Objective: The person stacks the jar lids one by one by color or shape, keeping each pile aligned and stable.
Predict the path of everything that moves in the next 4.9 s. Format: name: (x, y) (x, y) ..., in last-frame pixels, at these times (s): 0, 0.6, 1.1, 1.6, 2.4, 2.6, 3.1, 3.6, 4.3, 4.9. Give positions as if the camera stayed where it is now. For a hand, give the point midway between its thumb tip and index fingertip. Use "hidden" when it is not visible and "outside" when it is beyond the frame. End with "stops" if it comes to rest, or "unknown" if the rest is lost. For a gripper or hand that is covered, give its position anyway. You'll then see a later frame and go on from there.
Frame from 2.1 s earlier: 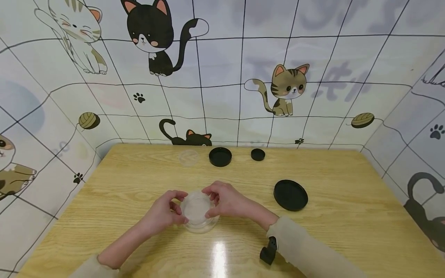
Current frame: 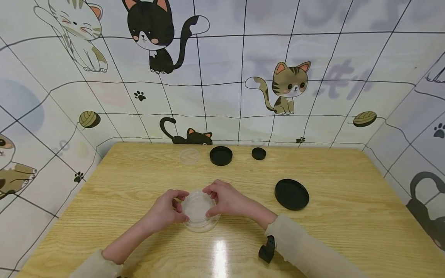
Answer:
small translucent lid: (190, 155) (190, 155) (190, 155) (190, 155) (188, 160) (188, 161) (187, 165) (187, 168) (193, 178) (196, 198)
left hand: (191, 208) (188, 199) (181, 165) (179, 156) (184, 159) (184, 163) (184, 168) (184, 170) (188, 180) (191, 197)
right hand: (207, 204) (208, 188) (205, 157) (198, 159) (197, 161) (196, 164) (196, 167) (196, 169) (204, 177) (207, 195)

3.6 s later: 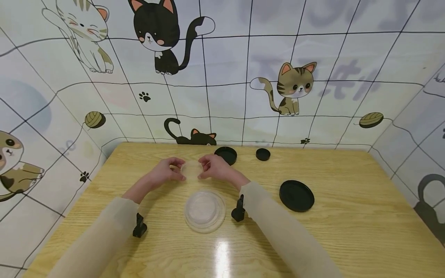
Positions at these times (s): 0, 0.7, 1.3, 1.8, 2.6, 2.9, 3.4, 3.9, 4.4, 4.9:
small translucent lid: (192, 169) (198, 178) (201, 199) (201, 206) stops
left hand: (188, 170) (192, 181) (196, 198) (197, 205) (197, 205) (197, 205) (211, 199) (255, 194) (281, 195) (284, 189)
right hand: (200, 170) (208, 177) (211, 195) (211, 202) (211, 204) (211, 204) (239, 197) (286, 195) (318, 191) (318, 194)

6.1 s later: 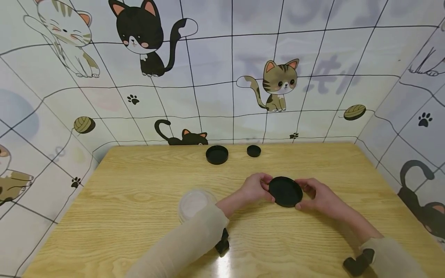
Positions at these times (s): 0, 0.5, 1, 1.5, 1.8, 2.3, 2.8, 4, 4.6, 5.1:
large black lid: (285, 192) (280, 197) (265, 207) (264, 207) (264, 208) (265, 212) stops
left hand: (277, 190) (271, 198) (256, 208) (255, 209) (255, 209) (245, 189) (214, 152) (209, 153) (208, 157) (209, 161)
right hand: (298, 193) (293, 200) (279, 209) (278, 209) (278, 209) (276, 197) (254, 161) (226, 156) (224, 159) (224, 160)

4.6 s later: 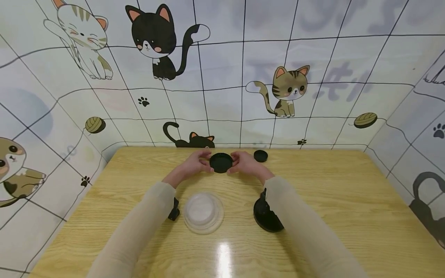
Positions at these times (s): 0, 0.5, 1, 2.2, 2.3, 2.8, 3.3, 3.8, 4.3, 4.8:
medium black lid: (221, 162) (221, 164) (221, 163) (255, 186) (258, 191) (267, 203) (270, 212) stops
left hand: (215, 161) (216, 164) (216, 163) (250, 186) (253, 190) (262, 204) (266, 212) (266, 213) (266, 214) (266, 187)
right hand: (231, 162) (230, 164) (231, 164) (269, 188) (272, 192) (281, 205) (285, 213) (284, 215) (282, 215) (287, 199)

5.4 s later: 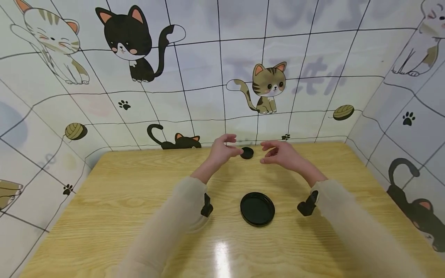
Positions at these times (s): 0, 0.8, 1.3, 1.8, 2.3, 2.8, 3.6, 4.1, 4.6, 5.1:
small black lid: (247, 153) (247, 153) (246, 156) (247, 156) (250, 156) (254, 166) (252, 194) (251, 206) stops
left hand: (243, 143) (244, 151) (246, 155) (247, 157) (250, 156) (255, 167) (252, 194) (250, 206) (250, 210) (251, 211)
right hand: (263, 152) (255, 151) (253, 155) (253, 157) (256, 156) (263, 167) (262, 194) (260, 205) (258, 211) (257, 211)

